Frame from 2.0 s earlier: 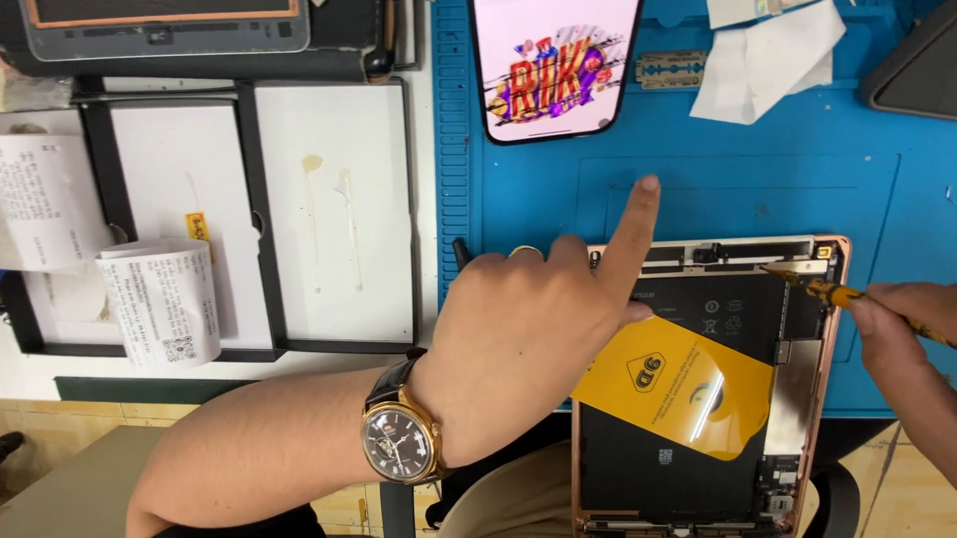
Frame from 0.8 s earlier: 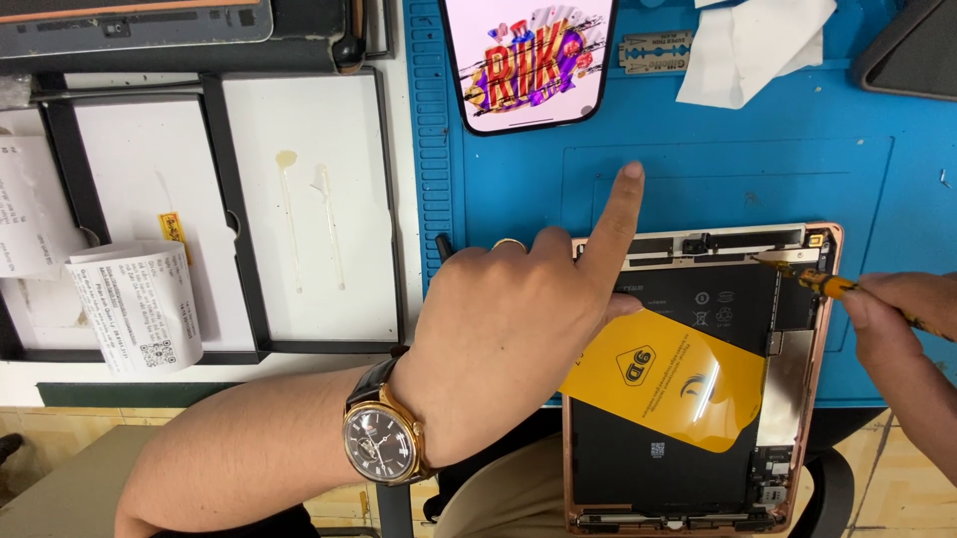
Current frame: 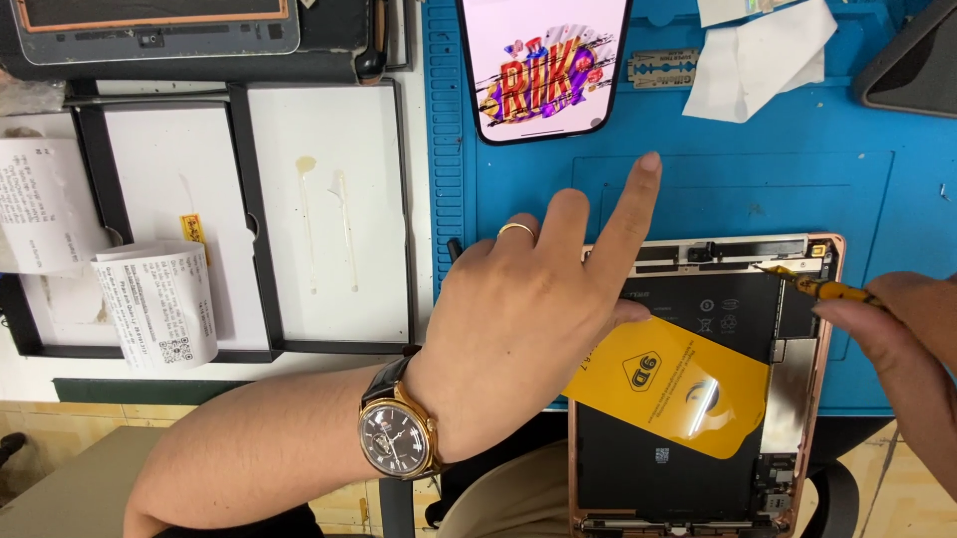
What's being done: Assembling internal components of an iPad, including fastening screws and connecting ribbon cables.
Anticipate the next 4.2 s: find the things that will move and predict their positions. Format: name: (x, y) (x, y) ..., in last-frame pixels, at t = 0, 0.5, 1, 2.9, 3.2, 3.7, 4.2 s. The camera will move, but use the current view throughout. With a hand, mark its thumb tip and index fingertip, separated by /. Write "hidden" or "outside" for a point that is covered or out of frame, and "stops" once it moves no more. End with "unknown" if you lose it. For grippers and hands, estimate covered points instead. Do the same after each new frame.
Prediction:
yellow precision screwdriver: (846, 294) (835, 291) (824, 288) (907, 325) (889, 310) (862, 299) (854, 280)
left hand: (654, 323)/(650, 176) (660, 308)/(655, 172) (657, 305)/(662, 168) (662, 302)/(667, 194) (662, 302)/(667, 190) (665, 307)/(672, 178) (665, 306)/(659, 181)
right hand: (830, 326)/(841, 279) (843, 310)/(816, 270) (849, 309)/(832, 275) (919, 324)/(935, 343) (903, 328)/(910, 298) (862, 320)/(867, 290) (889, 289)/(890, 256)

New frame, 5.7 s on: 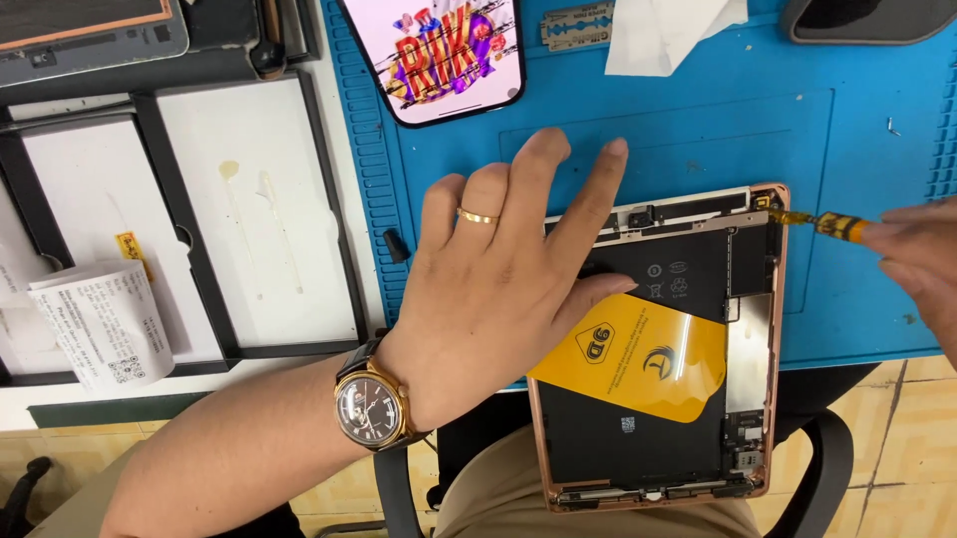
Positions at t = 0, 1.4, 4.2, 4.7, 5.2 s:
yellow precision screwdriver: (858, 230) (863, 154) hidden hidden hidden
left hand: (633, 271)/(610, 153) (661, 286)/(649, 265) (620, 404)/(639, 341) (617, 388)/(643, 322) (629, 380)/(644, 347)
right hand: (876, 247)/(873, 215) (906, 182)/(896, 141) unknown

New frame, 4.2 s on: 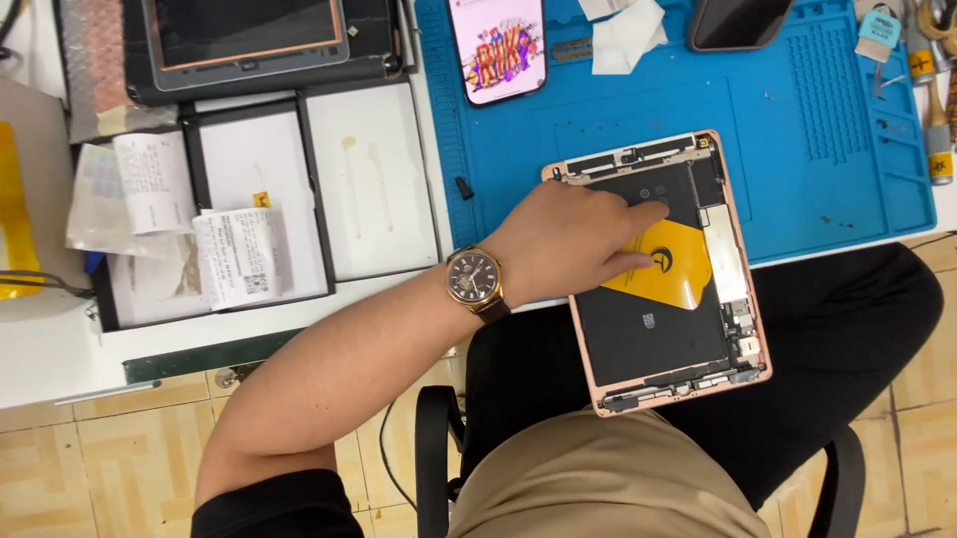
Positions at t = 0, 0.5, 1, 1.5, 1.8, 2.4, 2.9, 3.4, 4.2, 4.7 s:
metal tweezers with orange end: hidden hidden (863, 269) (796, 254) (787, 297) (805, 210) (727, 176) (716, 187) (695, 204) (689, 214)
left hand: (650, 265)/(654, 223) (645, 267)/(653, 218) (655, 221)/(660, 194) (696, 249)/(663, 272) (596, 323)/(566, 316) (504, 394)/(445, 345) (622, 322)/(598, 225) (621, 310)/(585, 226) stops

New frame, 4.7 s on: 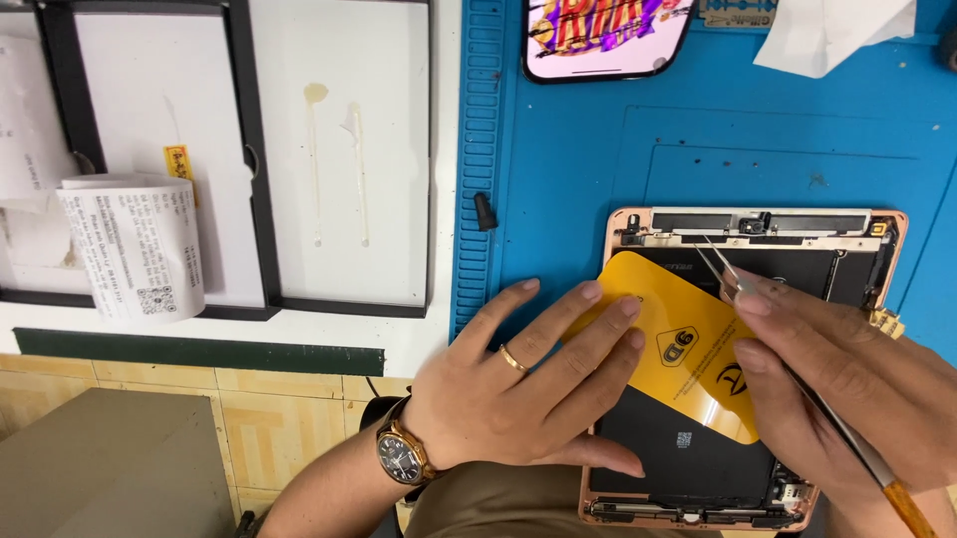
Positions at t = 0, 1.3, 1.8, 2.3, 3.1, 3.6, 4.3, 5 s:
metal tweezers with orange end: (812, 389) (809, 390) (811, 391) (799, 393) (885, 350) outside outside outside
left hand: (648, 481)/(636, 339) (643, 489)/(634, 345) (645, 480)/(631, 338) (649, 480)/(631, 337) (658, 395)/(645, 317) (656, 348)/(647, 268) (668, 319)/(656, 245) (658, 313)/(650, 246)
right hand: (744, 349)/(744, 291) (737, 342)/(745, 299) (734, 337)/(740, 301) (720, 331)/(721, 298) (849, 327)/(840, 301) (941, 379)/(942, 350) outside outside

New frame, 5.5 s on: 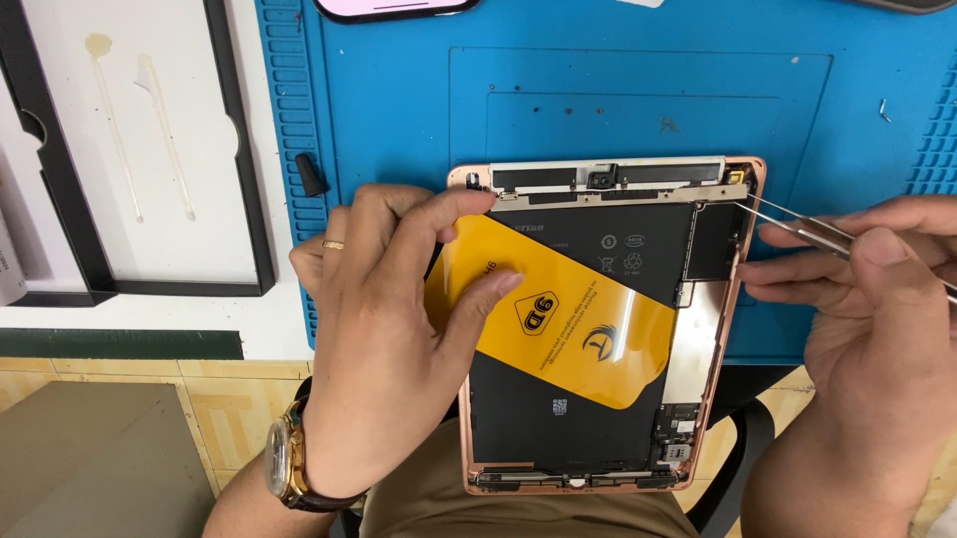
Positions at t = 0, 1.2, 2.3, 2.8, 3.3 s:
metal tweezers with orange end: (875, 259) (821, 233) hidden hidden (816, 340)
long silver metal bracket: (619, 197) (627, 201) (594, 199) (595, 199) (638, 212)
left hand: (508, 266)/(489, 203) (456, 167)/(484, 192) (469, 186)/(473, 199) (474, 188)/(479, 189) (462, 180)/(473, 200)
right hand: (873, 230)/(847, 213) (858, 325)/(809, 235) unknown

